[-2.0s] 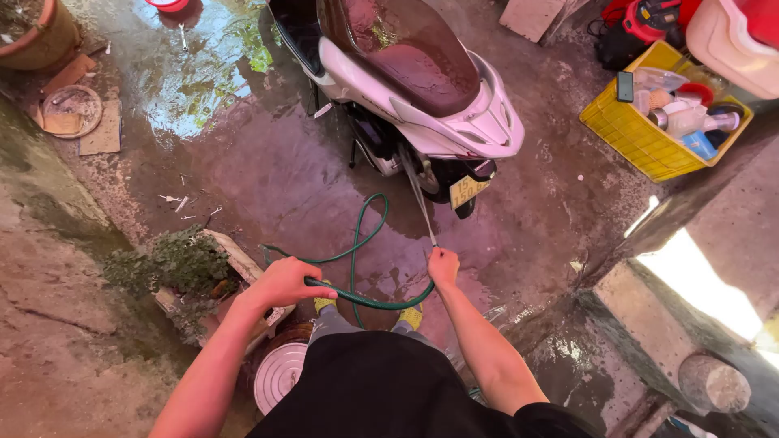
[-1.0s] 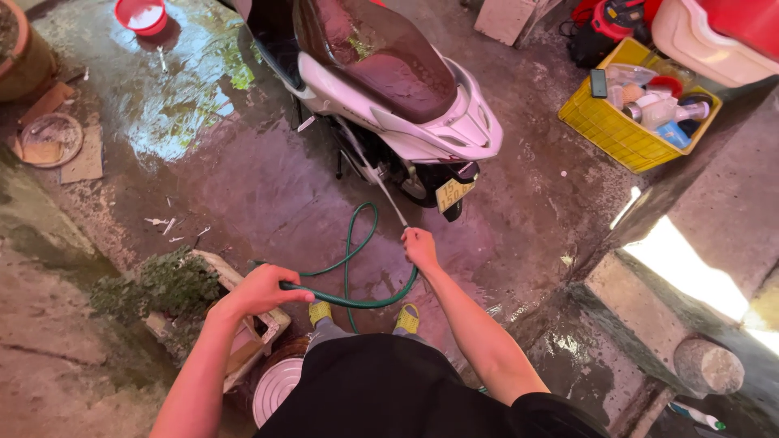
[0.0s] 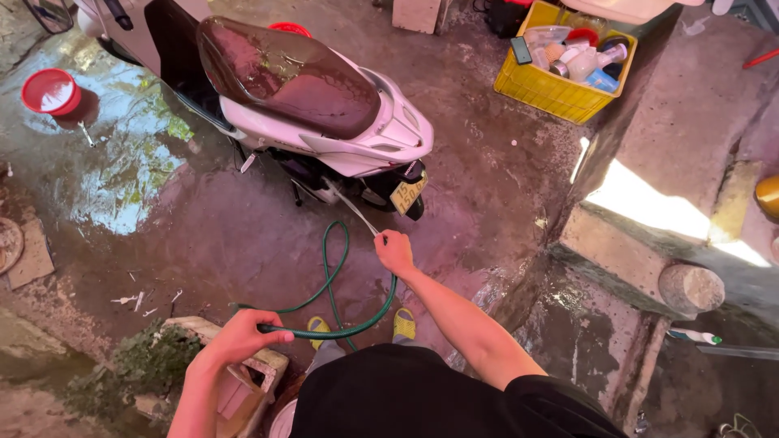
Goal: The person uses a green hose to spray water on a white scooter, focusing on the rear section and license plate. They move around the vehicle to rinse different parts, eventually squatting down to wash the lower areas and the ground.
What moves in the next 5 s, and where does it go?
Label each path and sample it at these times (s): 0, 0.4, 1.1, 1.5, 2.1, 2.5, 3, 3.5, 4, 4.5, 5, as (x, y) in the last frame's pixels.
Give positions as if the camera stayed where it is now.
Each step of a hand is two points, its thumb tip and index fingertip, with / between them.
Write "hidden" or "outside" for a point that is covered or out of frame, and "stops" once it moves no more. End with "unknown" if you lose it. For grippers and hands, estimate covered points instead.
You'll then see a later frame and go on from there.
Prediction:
green garden hose: (351, 331) (320, 324) (338, 289) (407, 278) (469, 242) (498, 170) (522, 95) (541, 34) outside outside outside
left hand: (292, 336)/(275, 342) (253, 324)/(237, 328) (276, 309)/(254, 320) (352, 307)/(332, 311) (424, 277)/(416, 290) (470, 201)/(467, 218) (510, 133)/(507, 155) (567, 78)/(578, 97) (542, 34)/(553, 49) outside/(564, 5) outside
right hand: (379, 235)/(381, 249) (359, 235)/(364, 247) (366, 178)/(372, 193) (410, 161)/(414, 171) (444, 135)/(443, 145) (445, 90)/(441, 105) (457, 30)/(464, 40) outside outside outside outside

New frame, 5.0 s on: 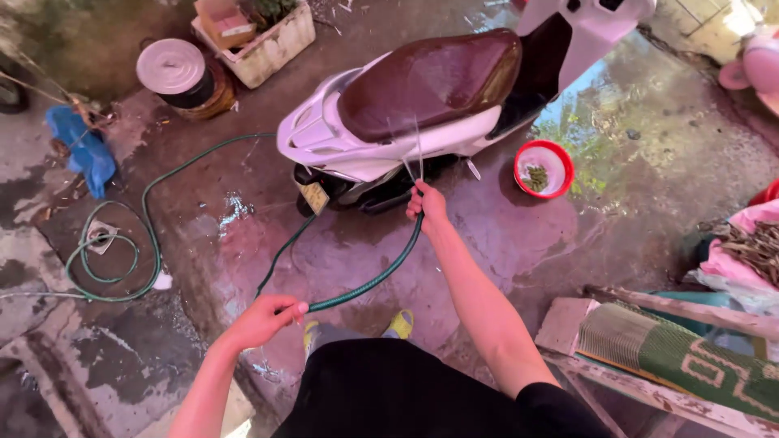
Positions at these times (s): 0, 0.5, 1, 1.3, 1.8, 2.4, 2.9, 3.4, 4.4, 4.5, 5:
green garden hose: (385, 274) (314, 304) (314, 314) (313, 328) (295, 341) (291, 335) (303, 322) (337, 294) (197, 193) (157, 173) (189, 174)
left hand: (305, 308)/(299, 324) (224, 334)/(220, 349) (215, 352)/(206, 363) (214, 363)/(203, 373) (191, 388)/(183, 402) (191, 388)/(179, 401) (205, 380)/(191, 394) (244, 326)/(229, 339) (62, 184)/(54, 189) (16, 160)/outside (100, 170)/(75, 161)
right hand: (418, 181)/(414, 191) (354, 203)/(351, 215) (382, 227)/(372, 235) (378, 236)/(371, 244) (350, 243)/(346, 252) (348, 219)/(340, 229) (391, 221)/(379, 228) (451, 213)/(439, 219) (346, 169)/(338, 174) (321, 159)/(307, 163) (324, 128)/(317, 134)

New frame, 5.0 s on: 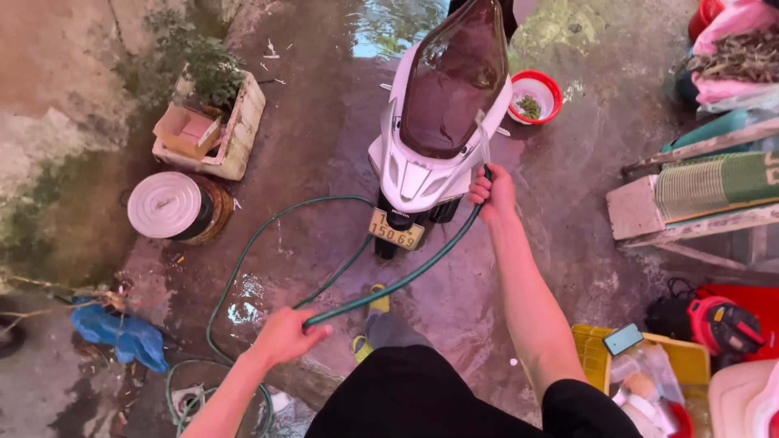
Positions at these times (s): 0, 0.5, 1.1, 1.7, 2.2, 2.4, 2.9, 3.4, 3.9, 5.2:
green garden hose: (408, 279) (365, 219) (303, 258) (255, 283) (243, 286) (245, 287) (256, 286) (254, 274) (254, 263) (289, 262)
left hand: (330, 329)/(305, 336) (272, 249)/(252, 252) (211, 248)/(190, 243) (168, 266)/(156, 261) (159, 276)/(140, 273) (165, 275)/(144, 270) (186, 270)/(159, 269) (181, 266)/(171, 267) (176, 264)/(166, 264) (219, 258)/(204, 258)
right hand: (486, 166)/(483, 173) (459, 125)/(452, 133) (406, 190)/(397, 191) (369, 217)/(356, 224) (349, 219)/(342, 221) (355, 221)/(347, 224) (371, 201)/(358, 210) (374, 179)/(358, 188) (358, 159)/(343, 168) (398, 153)/(386, 170)

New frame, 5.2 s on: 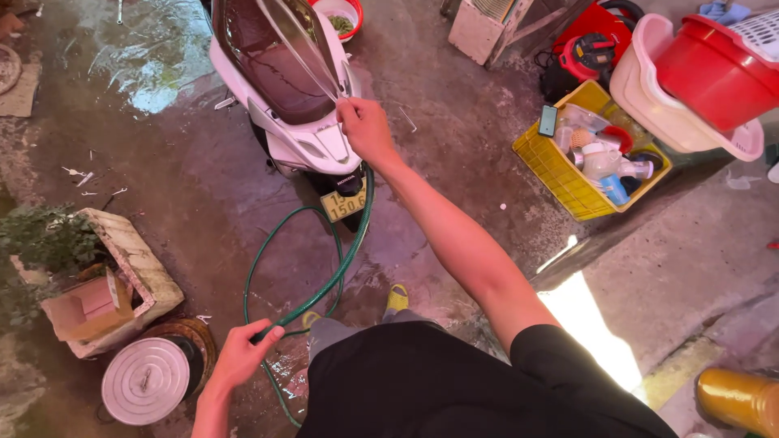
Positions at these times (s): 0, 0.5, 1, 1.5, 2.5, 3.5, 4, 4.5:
green garden hose: (342, 268) (267, 271) (227, 271) (226, 251) (252, 294) (226, 296) (239, 318) (249, 322)
left hand: (281, 329)/(270, 343) (195, 335)/(167, 353) (167, 335)/(135, 352) (179, 324)/(148, 344) (173, 355)/(148, 373) (148, 361)/(118, 384) (125, 377)/(103, 390) (135, 374)/(115, 384)
right hand: (341, 104)/(345, 126) (282, 110)/(282, 135) (240, 97)/(242, 123) (216, 46)/(219, 81) (259, 154)/(261, 172) (249, 154)/(245, 166) (285, 203)/(278, 213) (301, 210)/(295, 219)

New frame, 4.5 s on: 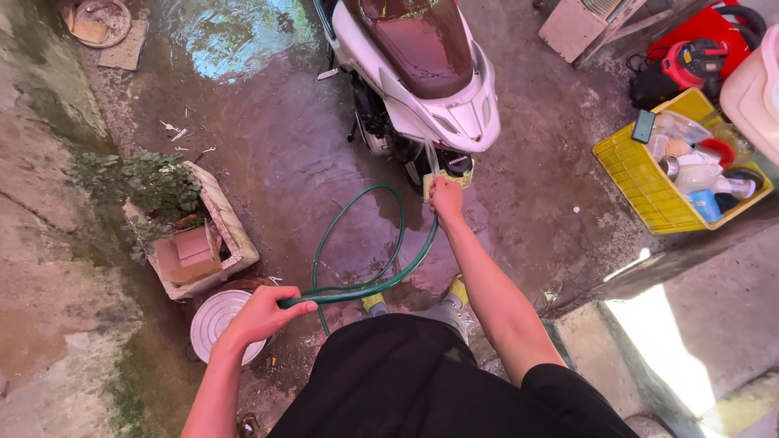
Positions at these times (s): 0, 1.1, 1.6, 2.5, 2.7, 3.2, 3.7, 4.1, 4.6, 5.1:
green garden hose: (396, 279) (400, 273) (399, 269) (398, 270) (395, 263) (409, 280) (443, 295) (507, 308) (513, 279) (480, 307)
left hand: (314, 309)/(294, 315) (318, 307)/(300, 313) (320, 307)/(303, 313) (322, 311)/(308, 316) (324, 308)/(310, 314) (336, 300)/(322, 304) (376, 313)/(368, 311) (464, 362)/(459, 363) (520, 307)/(524, 315) (477, 340)/(478, 353)
right hand: (436, 181)/(429, 189) (438, 163)/(430, 173) (438, 150)/(430, 161) (432, 149)/(425, 160) (427, 131)/(419, 143) (438, 170)/(433, 179) (459, 198)/(454, 207) (501, 199)/(499, 210) (508, 189)/(506, 201) (477, 243)/(474, 254)

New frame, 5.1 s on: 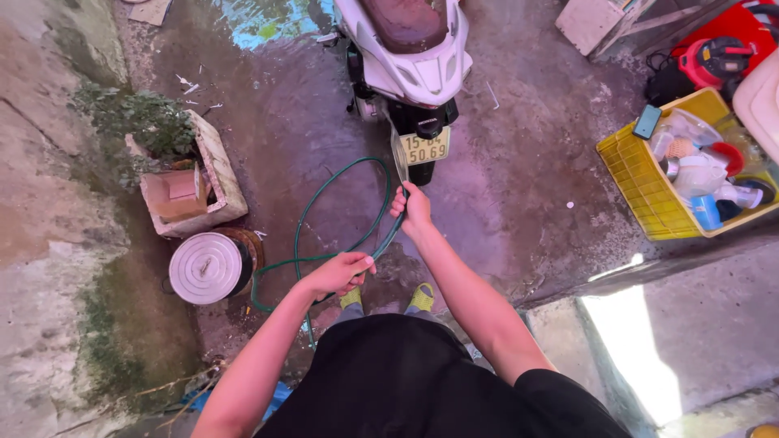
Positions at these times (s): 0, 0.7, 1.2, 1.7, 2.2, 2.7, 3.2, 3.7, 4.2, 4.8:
green garden hose: (389, 236) (367, 218) (352, 189) (363, 170) (370, 192) (370, 207) (358, 182) (359, 177) (358, 202) (366, 232)
left hand: (371, 258)/(372, 271) (348, 240)/(349, 257) (336, 213)/(340, 228) (350, 195)/(356, 209) (351, 217)/(353, 232) (350, 231)/(353, 246) (343, 211)/(348, 226) (343, 204)/(348, 219) (340, 226)/(343, 241) (347, 251)/(345, 266)
right hand: (405, 182)/(399, 191) (383, 158)/(376, 170) (370, 112)/(361, 125) (383, 76)/(371, 93) (394, 117)/(383, 132) (390, 139)/(380, 150) (373, 101)/(362, 118) (382, 95)/(369, 112) (371, 130)/(363, 144) (384, 180)/(377, 190)

